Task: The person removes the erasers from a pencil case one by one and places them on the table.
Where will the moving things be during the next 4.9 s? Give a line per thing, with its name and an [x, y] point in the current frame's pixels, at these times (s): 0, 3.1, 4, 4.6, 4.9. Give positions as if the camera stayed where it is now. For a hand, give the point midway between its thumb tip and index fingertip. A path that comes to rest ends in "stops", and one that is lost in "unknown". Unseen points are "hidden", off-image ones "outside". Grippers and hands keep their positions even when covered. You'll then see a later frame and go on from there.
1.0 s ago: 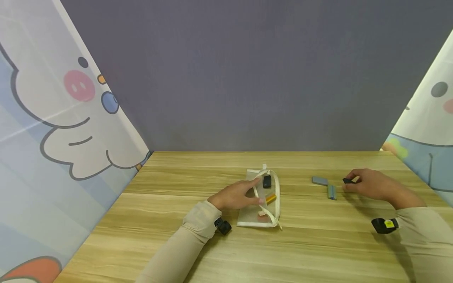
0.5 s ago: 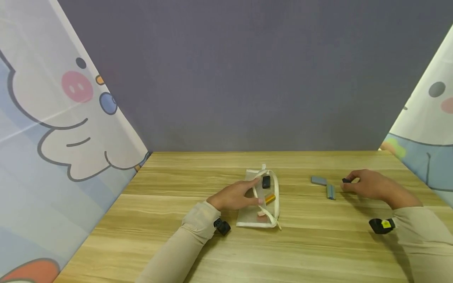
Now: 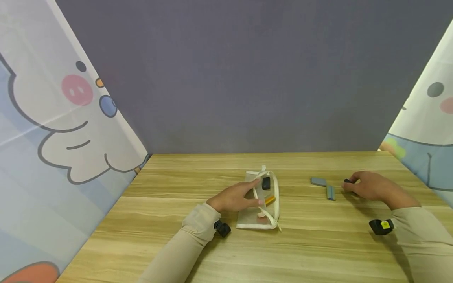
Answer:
right hand: [354, 188] [356, 182] [332, 184] [314, 190] [308, 192]

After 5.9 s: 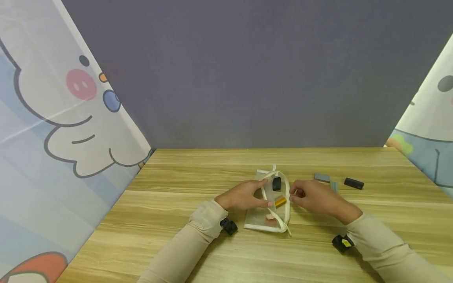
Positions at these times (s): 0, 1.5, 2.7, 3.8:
right hand: [292, 200] [288, 212] stops

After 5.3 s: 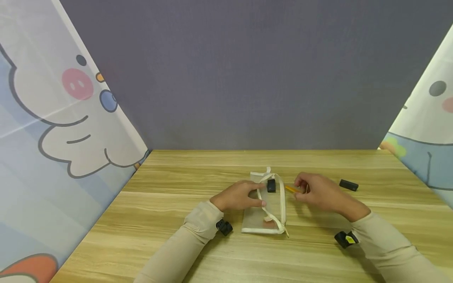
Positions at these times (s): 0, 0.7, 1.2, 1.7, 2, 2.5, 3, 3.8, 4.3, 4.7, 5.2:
orange eraser: [291, 189] [303, 183] [309, 183] [314, 186] [314, 188] [311, 190] [312, 191] [311, 192] [312, 193] [315, 197] [315, 197]
right hand: [298, 195] [311, 188] [317, 188] [320, 192] [321, 194] [318, 195] [319, 196] [317, 196] [317, 197] [318, 195] [313, 189]

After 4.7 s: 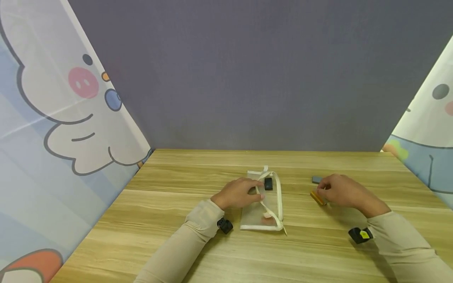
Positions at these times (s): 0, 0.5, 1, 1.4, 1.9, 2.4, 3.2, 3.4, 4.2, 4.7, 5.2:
right hand: [320, 196] [316, 190] [308, 191] [292, 190] [273, 186] [268, 189] stops

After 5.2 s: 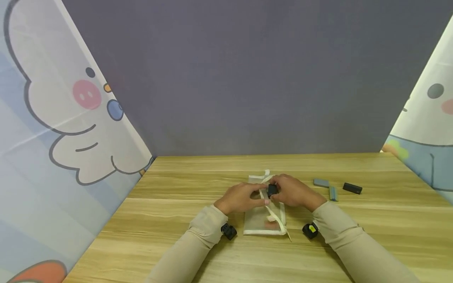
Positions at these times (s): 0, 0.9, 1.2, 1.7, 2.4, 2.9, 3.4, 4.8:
short black eraser: [273, 190] [282, 187] [284, 188] [293, 189] [315, 181] [326, 185] [336, 192] [333, 207]
right hand: [272, 195] [281, 191] [284, 193] [294, 194] [315, 186] [328, 191] [340, 196] [341, 212]

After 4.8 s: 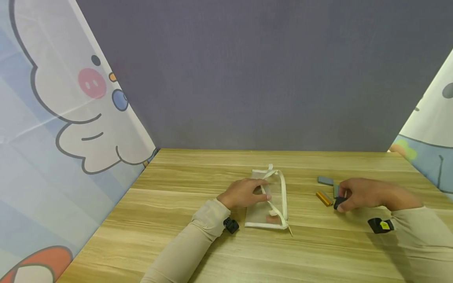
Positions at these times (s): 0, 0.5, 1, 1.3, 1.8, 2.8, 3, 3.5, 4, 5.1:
clear mesh pencil case with white trim: [268, 199] [268, 199] [268, 199] [268, 199] [270, 197] [275, 195] [275, 194] [276, 194] [277, 194] [277, 188]
left hand: [272, 192] [273, 196] [274, 200] [278, 202] [279, 201] [280, 197] [279, 196] [278, 194] [279, 188] [283, 185]
right hand: [346, 209] [345, 209] [344, 209] [341, 204] [321, 190] [286, 205] [282, 207] [279, 211] [279, 212] [283, 208]

